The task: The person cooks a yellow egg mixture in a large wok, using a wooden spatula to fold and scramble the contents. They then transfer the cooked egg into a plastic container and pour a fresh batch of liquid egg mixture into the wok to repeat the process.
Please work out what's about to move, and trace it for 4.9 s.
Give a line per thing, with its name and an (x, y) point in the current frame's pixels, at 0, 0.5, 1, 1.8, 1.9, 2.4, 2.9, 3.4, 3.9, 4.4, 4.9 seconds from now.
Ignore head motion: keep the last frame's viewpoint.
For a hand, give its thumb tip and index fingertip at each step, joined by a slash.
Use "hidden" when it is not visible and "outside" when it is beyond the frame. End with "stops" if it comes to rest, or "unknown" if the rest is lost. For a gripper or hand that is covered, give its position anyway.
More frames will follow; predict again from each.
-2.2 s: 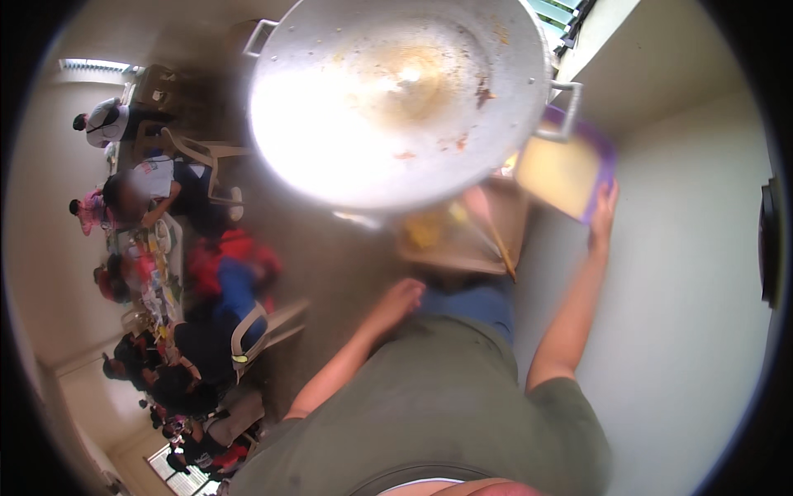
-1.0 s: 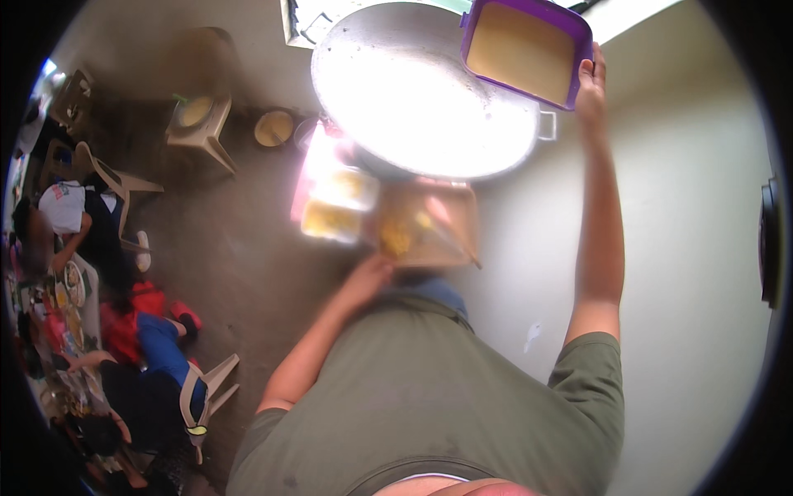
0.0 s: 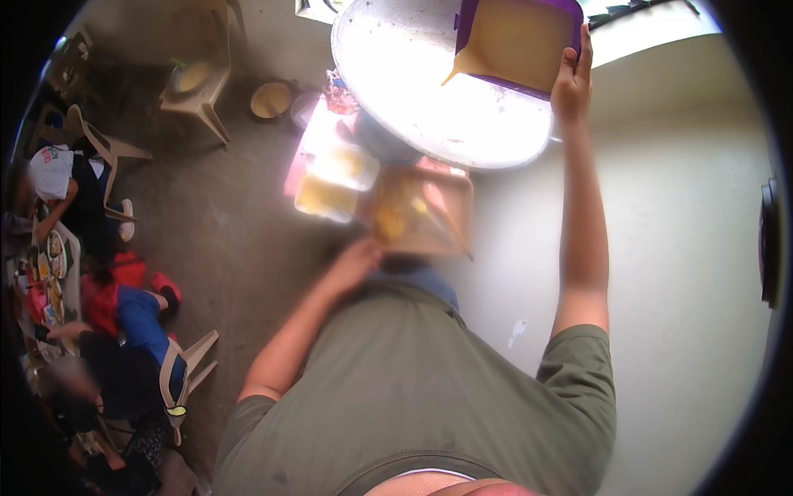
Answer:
purple plastic container: (518, 43) (519, 39) (526, 37) (537, 29) (535, 24) (529, 11) (527, 20) (480, 9) (504, 12) outside outside
left hand: (377, 252)/(382, 251) (377, 251)/(380, 250) (395, 259)/(398, 250) outside outside outside outside outside outside outside outside
right hand: (569, 49)/(581, 28) (567, 44)/(582, 21) (577, 51)/(591, 28) (595, 59)/(610, 34) (595, 60)/(611, 35) (573, 47)/(590, 23) (566, 48)/(594, 25) (488, 223)/(492, 220) (445, 223)/(445, 221) (446, 221)/(446, 215) (461, 224)/(463, 217)

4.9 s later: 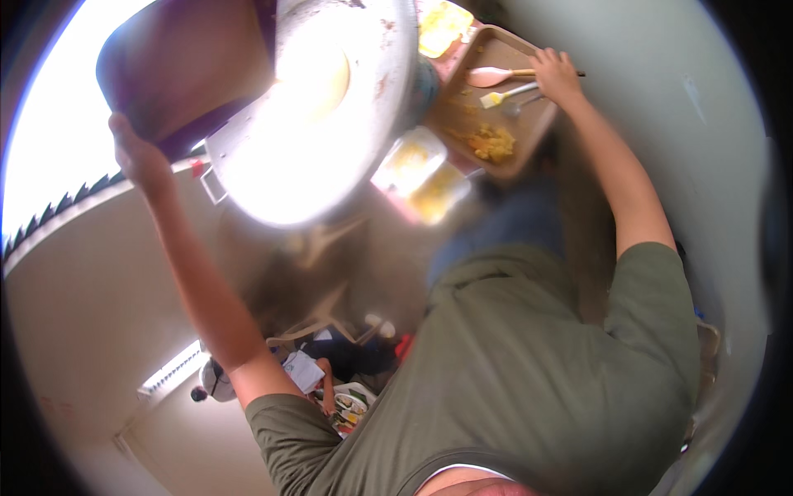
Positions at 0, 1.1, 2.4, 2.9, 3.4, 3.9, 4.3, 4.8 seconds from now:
purple plastic container: (190, 71) (189, 48) (211, 35) (212, 39) (208, 49) (201, 58) (197, 65) (201, 58)
pink spatula with wooden handle: (523, 73) outside outside (255, 20) (243, 3) (238, 17) (220, 37) (237, 72)
left hand: (111, 116)/(132, 97) (111, 84)/(157, 73) (131, 81)/(169, 62) (135, 74)/(169, 57) (127, 92)/(166, 68) (120, 105)/(160, 79) (119, 111)/(157, 86) (129, 101)/(159, 87)
right hand: (544, 76)/(538, 69) outside (338, 0)/outside (385, 1)/outside outside (369, 13)/outside (363, 24)/(322, 17) (340, 34)/(318, 26)

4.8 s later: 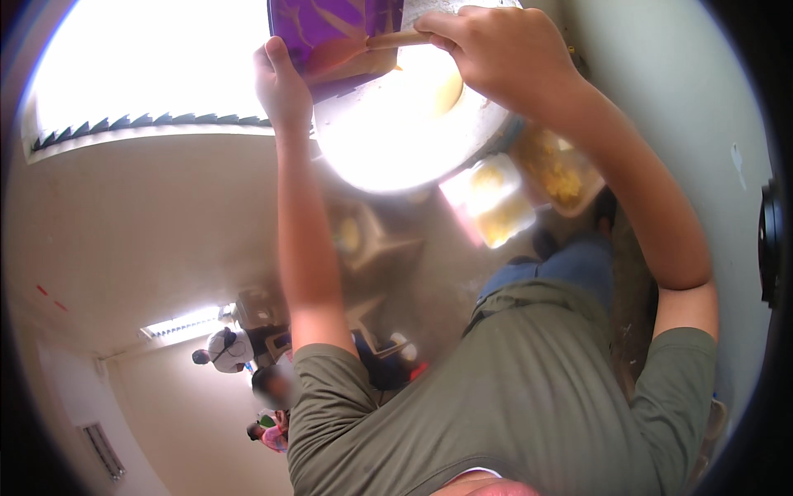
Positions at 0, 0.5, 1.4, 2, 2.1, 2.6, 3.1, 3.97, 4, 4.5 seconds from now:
purple plastic container: (335, 32) (351, 34) (341, 45) (343, 44) (346, 41) (337, 42) (336, 40) (338, 34) (342, 33) (293, 72)
pink spatula with wooden handle: (384, 41) (420, 41) (417, 23) (383, 56) (392, 56) (401, 25) (436, 45) (429, 43) (429, 44) (462, 39)
left hand: (271, 39)/(287, 45) (294, 36)/(293, 41) (298, 42)/(283, 45) (290, 38)/(293, 45) (292, 37)/(294, 45) (291, 37)/(284, 45) (283, 40)/(285, 51) (277, 51)/(283, 51) (281, 49)/(283, 50) (250, 83)/(247, 78)
right hand: (458, 40)/(441, 31) (474, 41)/(472, 36) (489, 34)/(489, 29) (448, 49)/(442, 42) (454, 51)/(448, 45) (514, 25)/(515, 20) (502, 57)/(487, 45) (484, 62)/(497, 66) (481, 62)/(495, 66) (556, 65)/(553, 52)

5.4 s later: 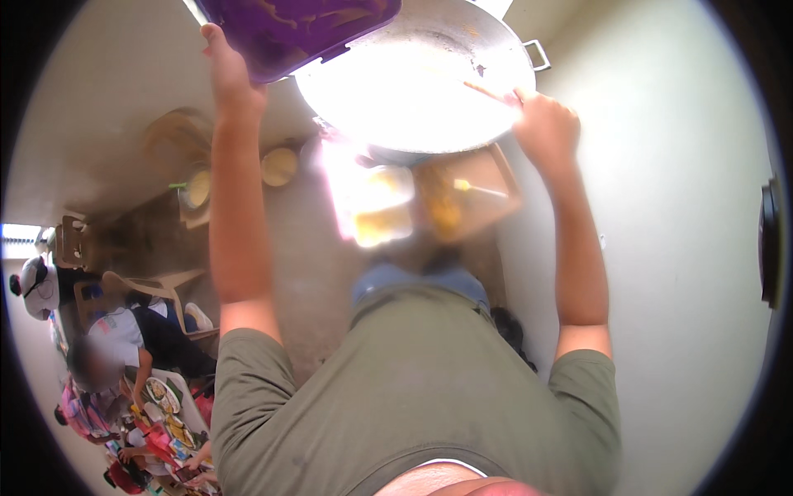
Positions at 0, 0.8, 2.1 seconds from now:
purple plastic container: (295, 22) (398, 192) (491, 383)
pink spatula with wooden handle: (473, 86) (561, 195) (503, 184)
left hand: (208, 28)/(237, 21) (351, 279)/(379, 239) (511, 403)/(503, 396)
right hand: (514, 94)/(521, 101) (584, 215)/(573, 221) (520, 197)/(518, 180)

